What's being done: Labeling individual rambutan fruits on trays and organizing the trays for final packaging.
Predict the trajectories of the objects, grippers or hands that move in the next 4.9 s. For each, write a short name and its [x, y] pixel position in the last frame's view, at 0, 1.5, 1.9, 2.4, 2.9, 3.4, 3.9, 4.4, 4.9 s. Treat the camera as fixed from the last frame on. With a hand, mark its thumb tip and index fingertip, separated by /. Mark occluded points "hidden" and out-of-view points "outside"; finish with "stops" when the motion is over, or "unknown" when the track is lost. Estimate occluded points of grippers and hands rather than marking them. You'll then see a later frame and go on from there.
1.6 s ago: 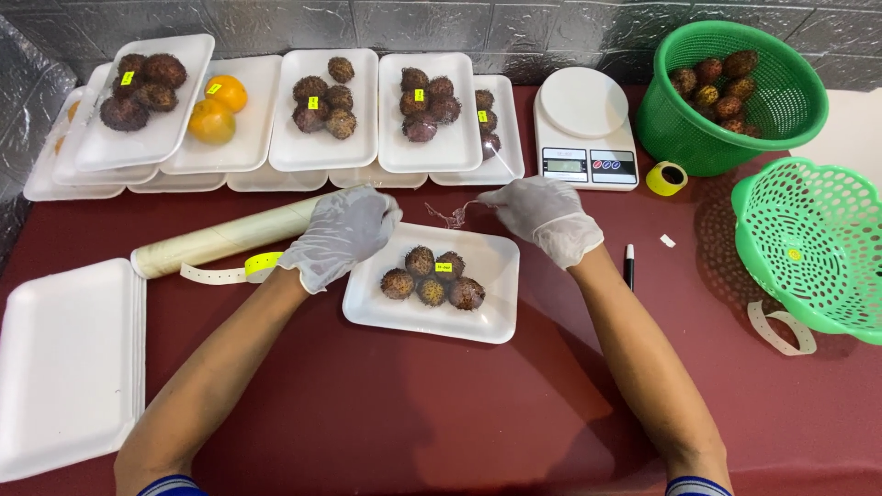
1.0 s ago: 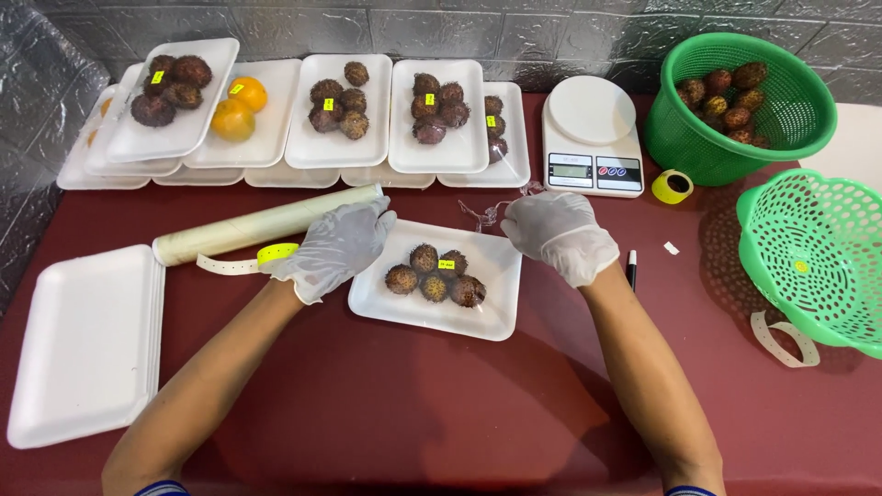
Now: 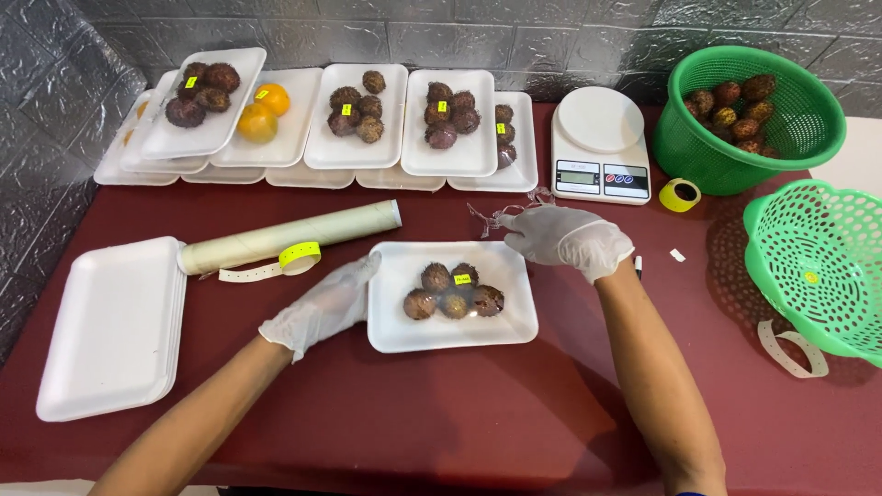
wrapped foam tray of five rambutans: [452, 295] [293, 101] [302, 99] stops
left hand: [390, 251]/[409, 254] [240, 135]/[261, 133] [244, 136]/[268, 136] [245, 134]/[267, 136] [253, 126]/[267, 128] [313, 134]/[313, 151] [299, 159]/[307, 163] [294, 166]/[310, 166] [345, 226]/[332, 204]
right hand: [506, 230]/[515, 241] [495, 254]/[491, 240] [492, 255]/[492, 236] [494, 258]/[494, 235] [493, 263]/[491, 238] [489, 264]/[490, 236] [489, 264]/[493, 239] [490, 262]/[490, 235] [512, 250]/[510, 220]

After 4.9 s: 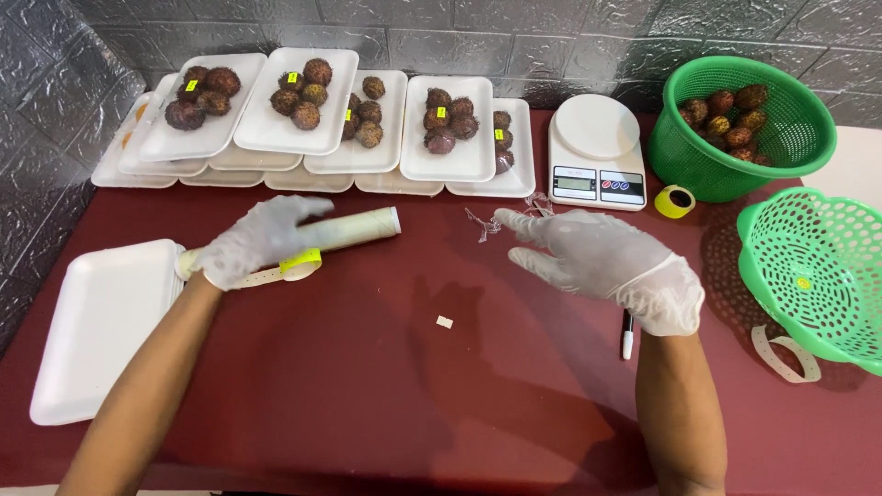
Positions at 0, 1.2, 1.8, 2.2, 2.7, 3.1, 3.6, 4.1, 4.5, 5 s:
roll of cling film: [300, 238] [281, 202] stops
left hand: [344, 229]/[331, 207] [451, 315]/[462, 280] [428, 319]/[398, 332] [442, 361]/[465, 323] [429, 333]/[402, 345] [417, 330]/[381, 356] [400, 330]/[415, 341] [419, 323]/[378, 345] [405, 305]/[364, 327] [409, 308]/[368, 328]
right hand: [510, 254]/[508, 224] [731, 139]/[755, 114] [689, 172]/[726, 133] [698, 171]/[731, 133] [712, 181]/[728, 133] [694, 197]/[726, 131] [733, 220]/[778, 153] [723, 244]/[809, 169] [585, 282]/[605, 229] [612, 220]/[628, 178]

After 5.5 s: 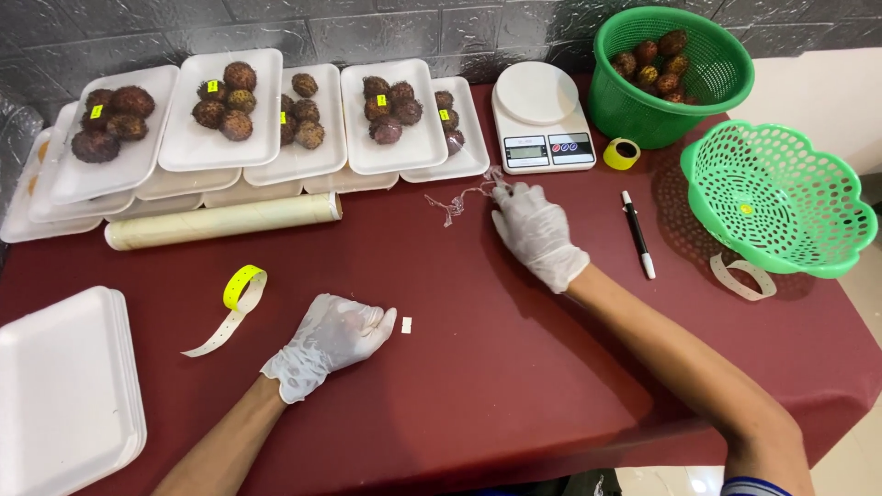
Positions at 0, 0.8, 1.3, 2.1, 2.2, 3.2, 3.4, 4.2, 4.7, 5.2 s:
empty white foam tray with chipped corner: [59, 391] [59, 391] [59, 391] [2, 367] outside outside outside [225, 430] [271, 399] [131, 380]
empty white foam tray: hidden hidden hidden [61, 402] [61, 402] [61, 402] [61, 402] [61, 402] [70, 390] [60, 426]
left hand: [393, 311]/[352, 335] [359, 297]/[353, 290] [119, 407]/outside outside outside outside outside outside/[95, 488] outside outside
right hand: [494, 219]/[500, 193] [458, 242]/[449, 199] [458, 245]/[448, 205] [458, 245]/[447, 208] [458, 246]/[447, 208] [457, 246]/[445, 209] [458, 246]/[446, 210] [196, 436]/[208, 416] [259, 379]/[273, 369] [152, 387]/[157, 355]

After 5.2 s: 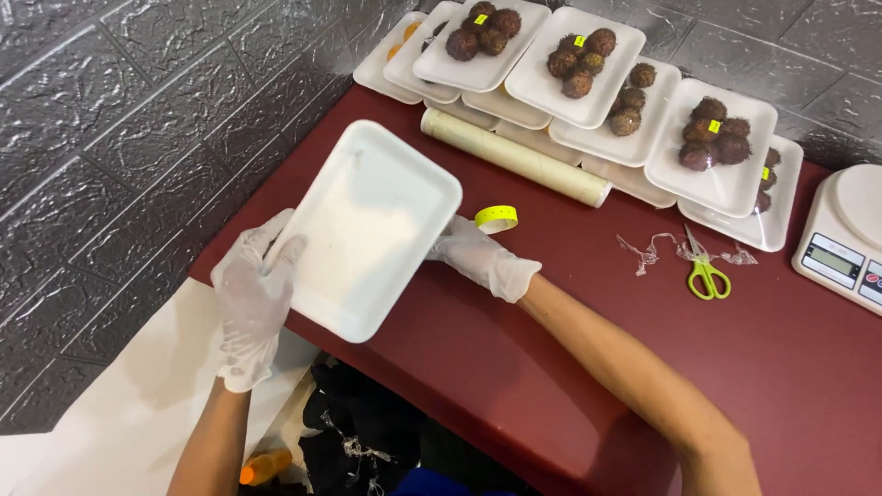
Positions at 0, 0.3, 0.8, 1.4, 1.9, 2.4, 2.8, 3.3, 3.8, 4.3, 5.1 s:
empty white foam tray with chipped corner: [375, 224] [334, 180] stops
empty white foam tray: [364, 230] [357, 229] [439, 253] [561, 345] [597, 371] [609, 372] [595, 392] [618, 409] [643, 412] [670, 401] [698, 355]
stack of empty white foam trays: hidden [419, 233] [408, 240] [388, 253] stops
left hand: [311, 239]/[295, 218] [311, 223]/[298, 215] [374, 228]/[368, 215] [546, 352]/[592, 269] [622, 376]/[678, 298] [601, 303]/[550, 301] [658, 272]/[601, 297] [643, 411]/[714, 324] [650, 384]/[714, 328] [650, 371]/[709, 323] [652, 315]/[651, 241]
right hand: [414, 243]/[417, 222] [454, 258]/[459, 223] [540, 232]/[556, 182] [650, 331]/[627, 279] [695, 366]/[671, 311] [689, 365]/[693, 317] [677, 378]/[673, 332] [712, 386]/[702, 331] [741, 382]/[726, 322] [752, 349]/[735, 298] [791, 312]/[806, 272]

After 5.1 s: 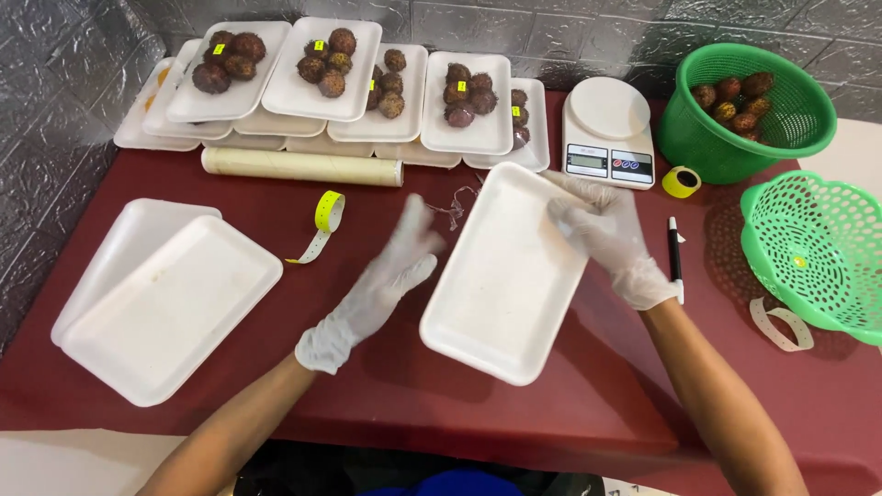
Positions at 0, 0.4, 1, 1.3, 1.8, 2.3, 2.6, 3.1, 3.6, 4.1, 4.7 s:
empty white foam tray: [506, 273] [510, 280] [490, 263] [468, 233] [483, 245] [501, 286] [508, 313] [497, 286] [544, 283] [556, 274] [544, 258]
stack of empty white foam trays: [172, 309] [172, 309] [172, 309] [172, 309] [172, 309] [172, 309] [172, 309] [172, 309] [164, 301] [125, 281] [156, 273]
left hand: [432, 257]/[416, 195] [474, 270]/[495, 267] [446, 239]/[479, 261] [416, 232]/[442, 238] [437, 255]/[446, 236] [454, 288]/[456, 294] [461, 288]/[467, 315] [456, 272]/[465, 281] [211, 332]/[215, 283] [199, 283]/[173, 254] [476, 270]/[465, 277]
right hand: [538, 210]/[538, 175] [481, 269]/[493, 204] [449, 329]/[449, 265] [493, 307]/[497, 315] [496, 329]/[473, 326] [583, 207]/[568, 191] [474, 300]/[486, 218] [516, 256]/[517, 250] [568, 253]/[559, 259] [580, 250]/[575, 249] [566, 240]/[572, 238]

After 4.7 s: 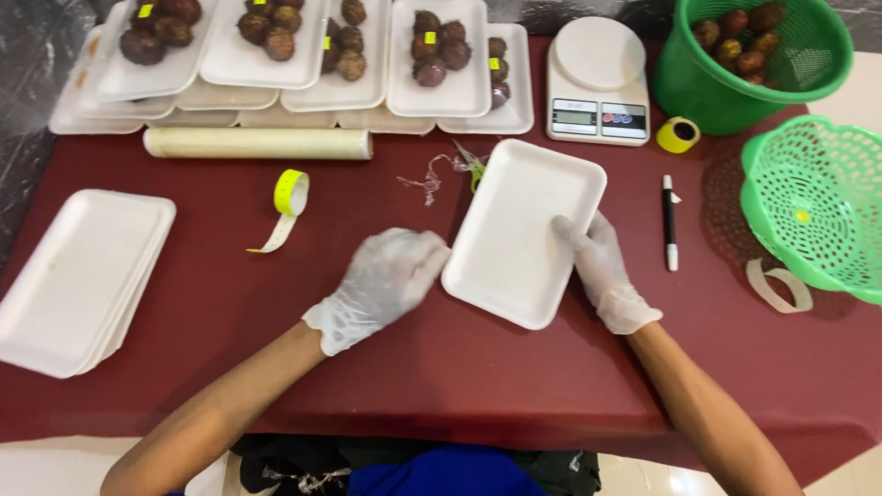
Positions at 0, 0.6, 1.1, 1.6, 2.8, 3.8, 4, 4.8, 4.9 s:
empty white foam tray: [524, 233] [521, 250] [540, 264] [539, 272] [536, 270] [562, 279] [538, 275] [477, 193] [469, 185]
left hand: [450, 252]/[439, 260] [493, 237]/[516, 184] [470, 256]/[493, 193] [469, 277]/[491, 230] [514, 258]/[537, 221] [521, 247]/[524, 211] [473, 244]/[485, 220] [457, 242]/[455, 222] [421, 217]/[416, 218]
right hand: [546, 214]/[553, 209] [551, 219]/[550, 213] [552, 229]/[547, 229] [551, 235]/[546, 235] [544, 229]/[544, 230] [509, 265]/[516, 208] [513, 295]/[496, 234] [549, 212]/[539, 215] [544, 214]/[539, 223]

